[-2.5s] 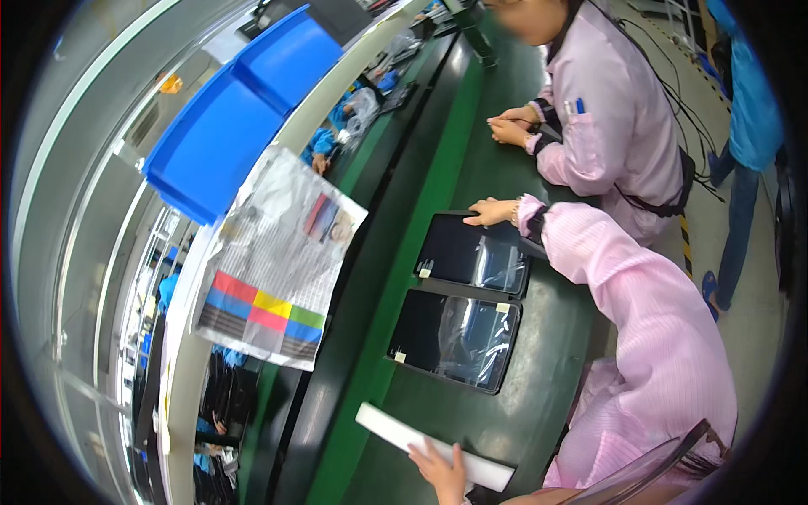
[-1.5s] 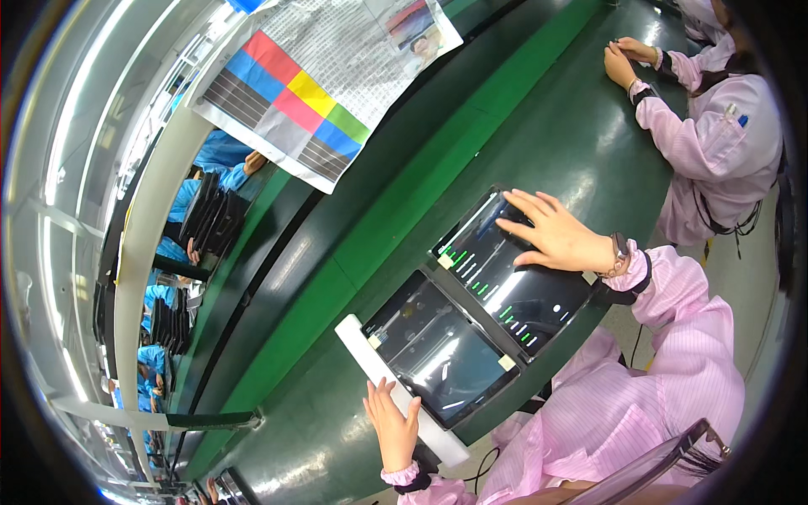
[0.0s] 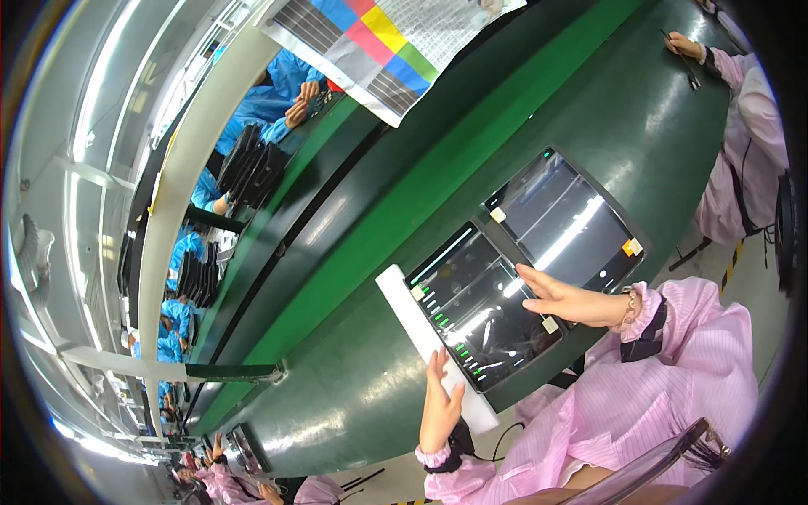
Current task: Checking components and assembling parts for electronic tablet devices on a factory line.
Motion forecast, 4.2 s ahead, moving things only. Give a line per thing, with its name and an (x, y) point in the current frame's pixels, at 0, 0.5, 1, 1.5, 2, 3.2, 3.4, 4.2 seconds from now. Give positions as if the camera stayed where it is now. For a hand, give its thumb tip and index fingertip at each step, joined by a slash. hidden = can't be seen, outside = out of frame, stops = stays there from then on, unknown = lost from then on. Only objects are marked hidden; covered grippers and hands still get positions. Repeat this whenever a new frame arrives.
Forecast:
black tablet: (480, 307) (471, 315) (472, 320) (504, 326) (506, 309) (434, 84) (430, 82) (447, 93)
white foam strip: (433, 350) (441, 367) stops
left hand: (466, 385)/(435, 355) (419, 383)/(421, 363) (438, 366)/(447, 352) (455, 381)/(468, 360) (458, 381)/(473, 359) (455, 214)/(459, 218) (451, 204)/(456, 208) (468, 206)/(453, 203)
right hand: (529, 309)/(522, 271) (522, 315)/(512, 281) (526, 313)/(512, 280) (534, 233)/(514, 188) (553, 224)/(537, 214) (503, 21)/(465, 46) (486, 19)/(452, 43) (511, 33)/(475, 58)

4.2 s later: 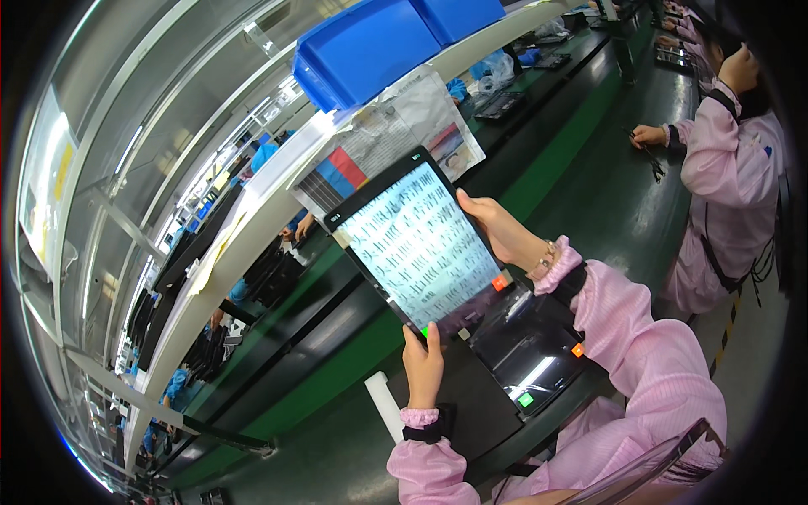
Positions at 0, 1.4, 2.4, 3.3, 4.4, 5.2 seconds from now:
black tablet: (418, 242) (438, 306) (424, 301) (427, 303) (427, 362) (447, 390)
white foam strip: (390, 414) (390, 414) (390, 414) (390, 414) (390, 414) (405, 439)
left hand: (432, 326)/(424, 324) (472, 399)/(461, 391) (455, 405)/(436, 385) (448, 405)/(441, 388) (382, 387)/(391, 376) (465, 483)/(436, 462)
right hand: (461, 195)/(437, 216) (507, 267)/(484, 290) (502, 261)/(472, 289) (502, 263)/(468, 284) (480, 317)/(465, 334) (461, 351)/(457, 361)

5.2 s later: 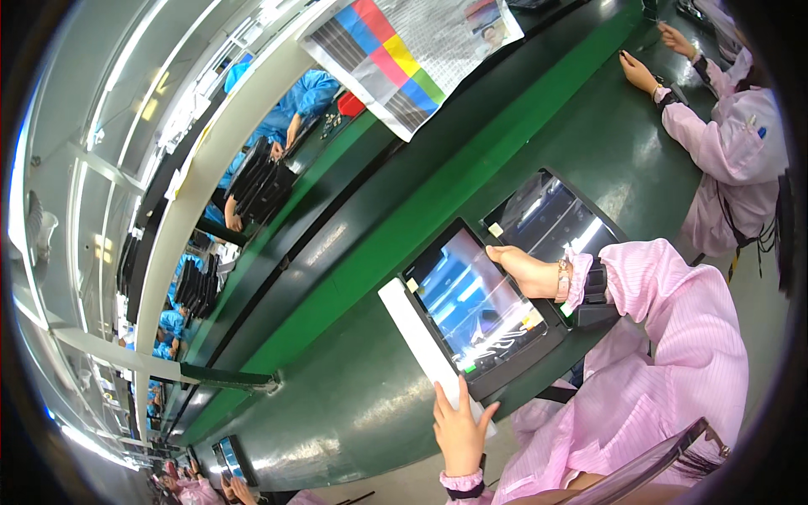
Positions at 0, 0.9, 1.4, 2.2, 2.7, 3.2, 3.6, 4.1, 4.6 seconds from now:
black tablet: (471, 298) (453, 306) stops
black tablet: (553, 227) (553, 227) (553, 227) (558, 234) (574, 237) (572, 239) (565, 207) (519, 222) (536, 238)
white foam strip: (432, 359) (494, 268) stops
left hand: (496, 408)/(465, 384) (548, 324)/(532, 295) (497, 390)/(464, 383) (502, 392)/(470, 385) (498, 385)/(462, 377) (499, 383)/(461, 375) (514, 358)/(489, 329) (465, 338)/(480, 305) (473, 343)/(488, 312)
right hand: (487, 253)/(479, 265) (571, 346)/(556, 318) (575, 336)/(553, 317) (624, 307)/(611, 275) (625, 194)/(622, 201) (606, 199)/(593, 207) (626, 184)/(608, 191) (592, 205)/(562, 211) (581, 131)/(547, 105)

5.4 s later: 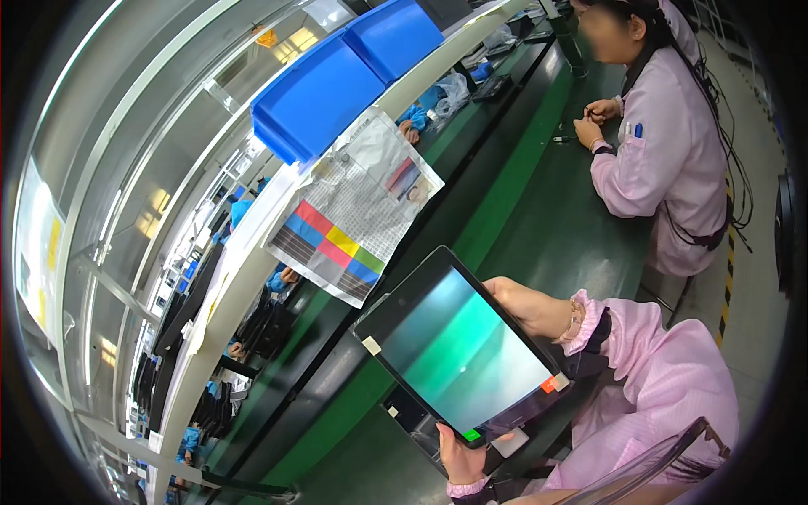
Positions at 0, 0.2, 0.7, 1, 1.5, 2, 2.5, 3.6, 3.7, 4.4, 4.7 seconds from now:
black tablet: (457, 346) (442, 343) (381, 287) (377, 275) (372, 273) (379, 273) (418, 305) (406, 312) stops
left hand: (438, 428)/(455, 405) (425, 426)/(438, 403) (383, 374)/(379, 345) (396, 345)/(369, 322) (407, 341)/(372, 320) (410, 345)/(375, 322) (379, 337)/(379, 323) (459, 420)/(441, 406) (460, 420)/(442, 405) (460, 425)/(442, 410) (458, 424)/(429, 405)
right hand: (466, 306)/(456, 307) (467, 294)/(448, 309) (424, 232)/(405, 250) (407, 212)/(388, 234) (403, 213)/(389, 236) (412, 213)/(398, 237) (457, 246)/(440, 268) (471, 254)/(444, 281) (470, 254)/(444, 281) (467, 257)/(439, 287) (466, 255)/(439, 294)

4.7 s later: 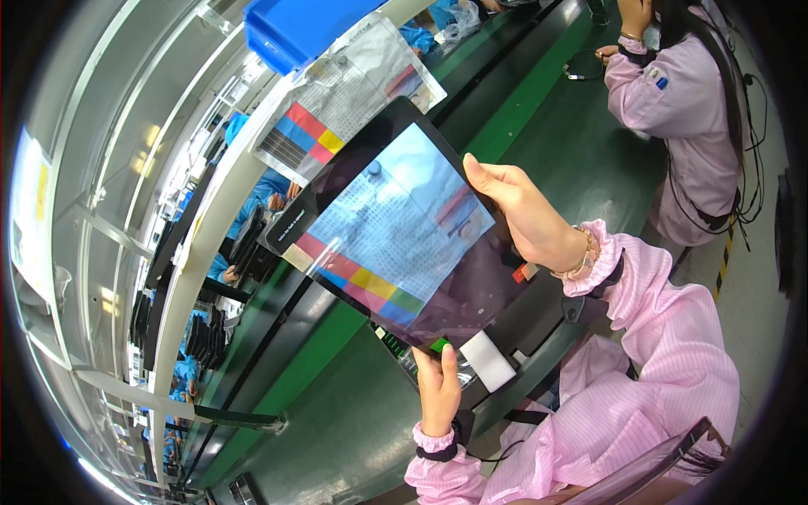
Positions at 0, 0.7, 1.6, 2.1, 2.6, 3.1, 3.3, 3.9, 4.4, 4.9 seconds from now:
black tablet: (398, 226) (398, 228) (452, 258) (507, 267) (492, 276) stops
white foam strip: (484, 357) (484, 357) (484, 357) (449, 310) (448, 310) (493, 214) (499, 217) stops
left hand: (448, 351)/(420, 327) (444, 351)/(427, 333) (393, 294)/(402, 276) (532, 384)/(514, 347) (516, 370)/(495, 349) (534, 354)/(510, 329) (524, 357)/(502, 333) (533, 360)/(518, 341) (510, 349)/(485, 324) (502, 343)/(480, 319)
right hand: (471, 158)/(439, 199) (472, 161)/(443, 193) (502, 195)/(476, 197) (512, 211)/(503, 209) (512, 292)/(499, 285) (555, 269)/(536, 238) (555, 264)/(539, 237) stops

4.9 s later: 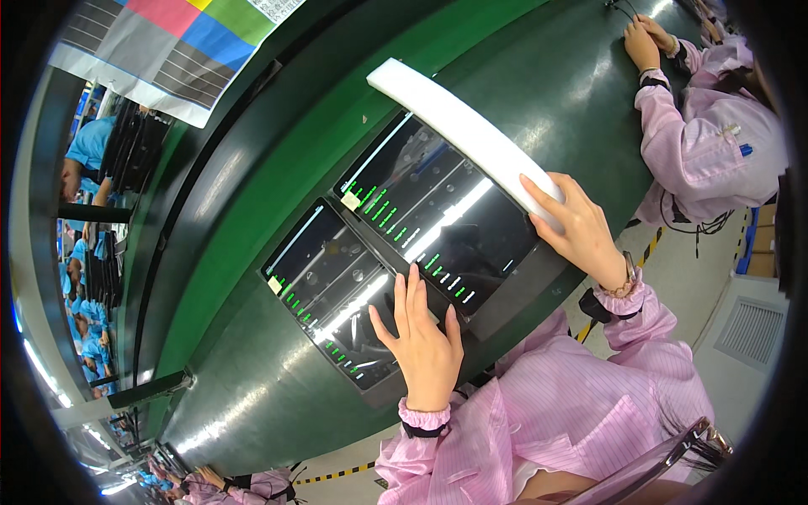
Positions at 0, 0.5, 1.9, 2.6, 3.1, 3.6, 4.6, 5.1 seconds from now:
black tablet: (336, 293) (336, 293) (170, 250) (124, 438) stops
black tablet: (436, 212) (436, 212) (207, 196) (127, 414) stops
white foam strip: (471, 136) (473, 134) (237, 186) (353, 185) (370, 224) (388, 228) stops
black foam tray: (391, 259) (391, 259) (195, 236) (138, 437) stops
left hand: (447, 316)/(422, 285) (466, 326)/(453, 301) (253, 267)/(239, 266) unknown
right hand: (541, 222)/(527, 181) (539, 221)/(526, 181) (251, 226)/(252, 210) (388, 225)/(383, 215) (440, 289)/(430, 249) (690, 397)/(708, 391) (610, 106)/(609, 97) unknown

